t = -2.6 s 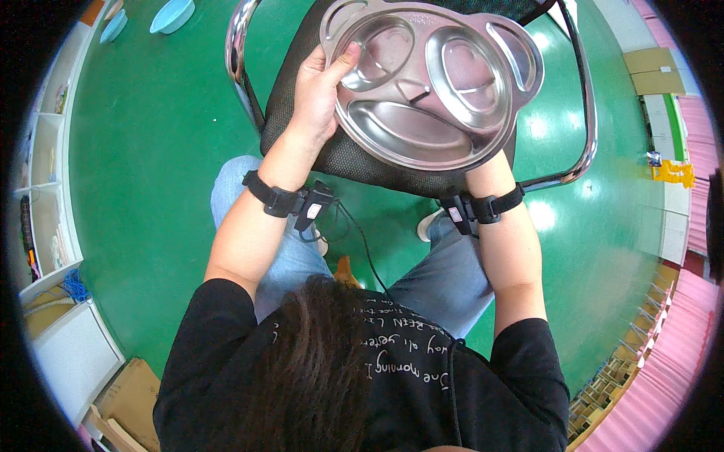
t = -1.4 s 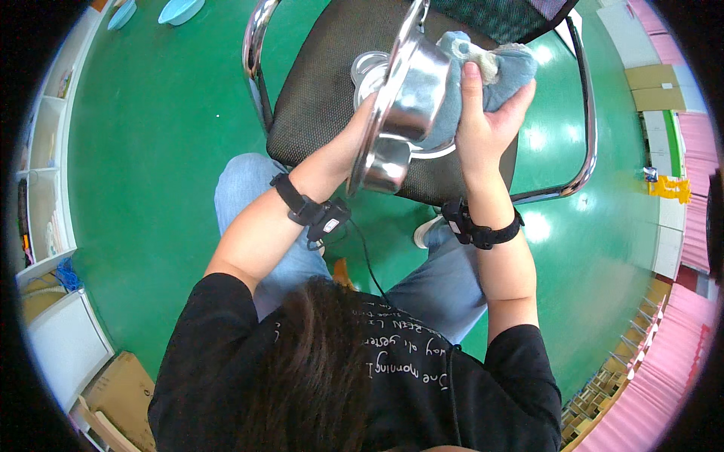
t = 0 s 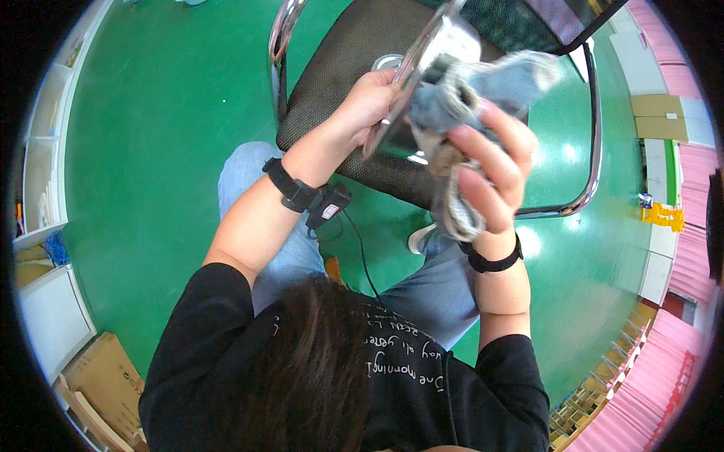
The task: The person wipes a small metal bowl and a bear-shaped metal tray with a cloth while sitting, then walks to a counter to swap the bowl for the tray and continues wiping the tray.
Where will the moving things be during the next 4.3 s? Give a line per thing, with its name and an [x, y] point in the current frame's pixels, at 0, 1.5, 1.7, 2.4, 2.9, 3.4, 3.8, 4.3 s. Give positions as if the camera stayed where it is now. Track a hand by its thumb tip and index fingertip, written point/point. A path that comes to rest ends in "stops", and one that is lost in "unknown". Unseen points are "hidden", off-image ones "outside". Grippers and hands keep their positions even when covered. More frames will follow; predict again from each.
bear-shaped metal tray: [416, 79] [299, 117] [306, 102] [294, 87] [332, 84] [298, 112] [290, 111] [289, 103]
blue-grey cloth: [464, 119] [404, 143] [408, 154] [429, 185] [416, 138] [400, 129] [411, 118] [382, 160]
left hand: [407, 74]/[423, 81] [330, 64]/[367, 64] [337, 68]/[370, 70] [344, 61]/[364, 64] [361, 82]/[376, 83] [333, 91]/[355, 85] [344, 93]/[368, 82] [355, 103]/[383, 86]
right hand: [432, 169]/[457, 171] [404, 112]/[412, 91] [408, 116]/[404, 99] [465, 153]/[431, 109] [415, 196]/[441, 185] [390, 174]/[398, 161] [398, 140]/[414, 117] [364, 212]/[383, 208]

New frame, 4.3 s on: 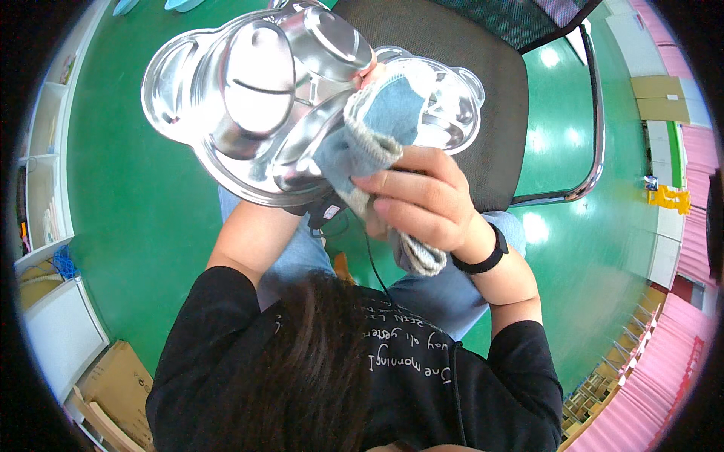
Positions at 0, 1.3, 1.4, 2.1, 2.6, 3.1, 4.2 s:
bear-shaped metal tray: [283, 102] [339, 91] [340, 88] [347, 74] [347, 64] [422, 47] [463, 28]
blue-grey cloth: [379, 153] [437, 93] [443, 90] [427, 106] [466, 97] [545, 124] [564, 157]
left hand: [349, 97]/[377, 78] [375, 68]/[415, 79] [375, 70]/[415, 80] [383, 65]/[422, 76] [388, 66]/[430, 89] [378, 48]/[395, 38] [406, 4]/[398, 7]
right hand: [364, 207]/[381, 201] [422, 102]/[443, 85] [431, 98]/[452, 84] [420, 129]/[432, 113] [460, 105]/[472, 90] [560, 113]/[567, 116] [563, 154]/[573, 157]

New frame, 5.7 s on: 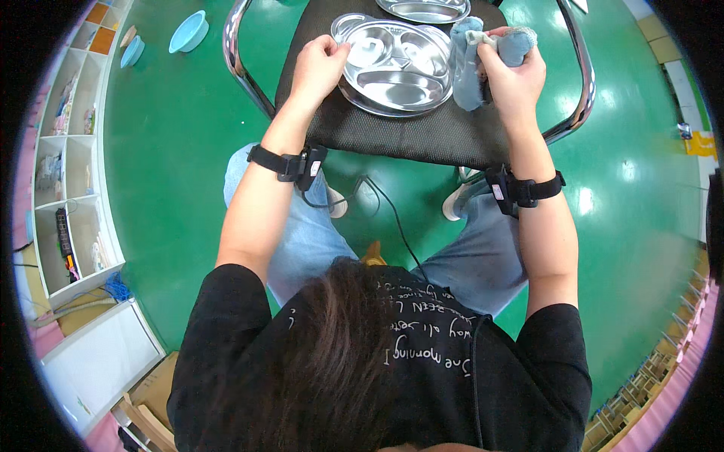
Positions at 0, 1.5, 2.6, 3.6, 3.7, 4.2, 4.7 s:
bear-shaped metal tray: [396, 66] [399, 58] [406, 41] [411, 33] [406, 33] [404, 44] [413, 63]
blue-grey cloth: [480, 56] [410, 42] [431, 61] [442, 61] [441, 59] [500, 22] [452, 28]
left hand: [348, 48]/[334, 59] [387, 45]/[395, 35] [402, 51]/[403, 35] [413, 50]/[397, 11] [408, 45]/[385, 3] [360, 25]/[361, 0] [402, 54]/[405, 23]
right hand: [480, 42]/[490, 39] [404, 59]/[411, 30] [407, 57]/[407, 43] [452, 21]/[438, 19] [455, 19]/[439, 17] [522, 1]/outside [430, 24]/[443, 7]

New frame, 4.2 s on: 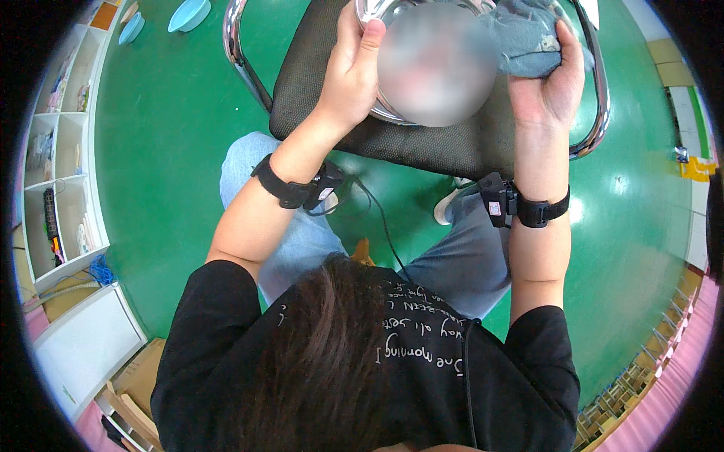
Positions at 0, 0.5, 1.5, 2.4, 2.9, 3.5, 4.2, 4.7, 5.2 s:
bear-shaped metal tray: [428, 51] [433, 71] [430, 80] [427, 63] [419, 52] [399, 27] [377, 14] [387, 24] [389, 28]
blue-grey cloth: [527, 38] [479, 39] [461, 33] [497, 29] [507, 31] [495, 46] [450, 53] stops
left hand: [379, 22]/outside [421, 59]/[425, 24] [409, 49]/[422, 32] [391, 33]/[407, 5] [365, 22]/outside [324, 13]/outside [287, 14]/outside [310, 21]/outside [339, 45]/[311, 11]
right hand: [555, 21]/outside [456, 31]/[474, 15] [451, 53]/[455, 27] [485, 37]/[500, 17] [491, 35]/[513, 21] [486, 39]/[502, 30] [440, 63]/[450, 37] [442, 47]/[462, 35] [429, 52]/[445, 39]

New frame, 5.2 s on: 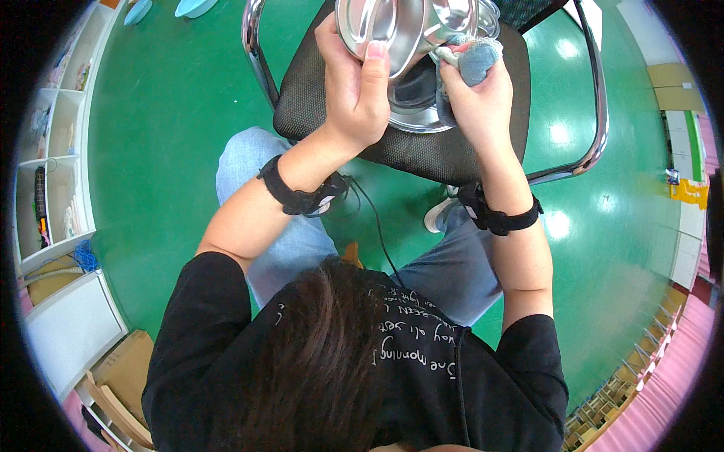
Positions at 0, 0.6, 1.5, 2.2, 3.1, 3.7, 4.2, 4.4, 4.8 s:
blue-grey cloth: [464, 68] [437, 80] [426, 100] [432, 100] [454, 65] [404, 82] [409, 90] [415, 90] [437, 84]
left hand: [363, 47]/[339, 9] [349, 42]/[324, 4] [363, 30]/outside [352, 19]/outside [343, 19]/[346, 0] [345, 22]/[351, 3] [343, 16]/outside [345, 12]/outside [337, 5]/outside
right hand: [444, 63]/[460, 53] [415, 82]/[423, 64] [413, 89]/[415, 71] [427, 83]/[426, 63] [431, 74]/[446, 51] [393, 113]/[398, 86] [420, 123]/[411, 102] [420, 127]/[411, 102] [442, 112]/[430, 88]

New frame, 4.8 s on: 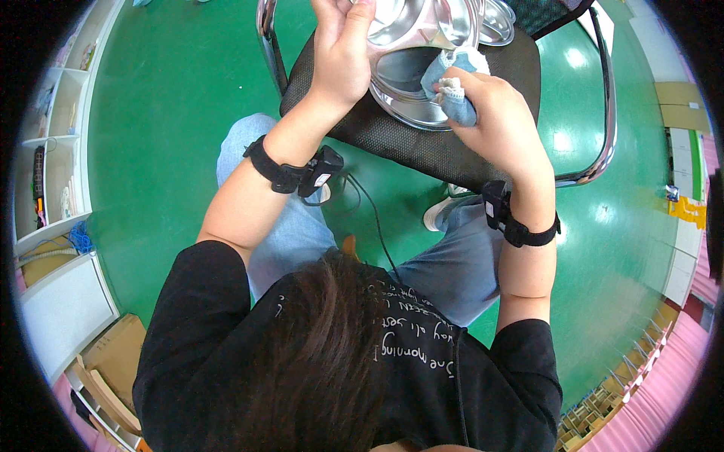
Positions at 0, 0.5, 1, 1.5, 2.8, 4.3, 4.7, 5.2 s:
bear-shaped metal tray: [421, 32] [412, 24] [427, 32] [436, 44] [433, 34] [458, 1] [461, 6] [464, 11]
blue-grey cloth: [452, 84] [466, 61] [430, 91] [436, 80] [436, 95] [464, 149] [458, 152] [445, 158]
left hand: outside outside [390, 15]/outside [405, 19]/outside [389, 18]/outside outside outside outside
right hand: [455, 112]/[446, 87] [470, 86]/[470, 53] [420, 114]/[415, 83] [439, 96]/[450, 75] [421, 112]/[421, 86] [455, 178]/[453, 153] [456, 182]/[446, 158] [446, 186]/[431, 160]

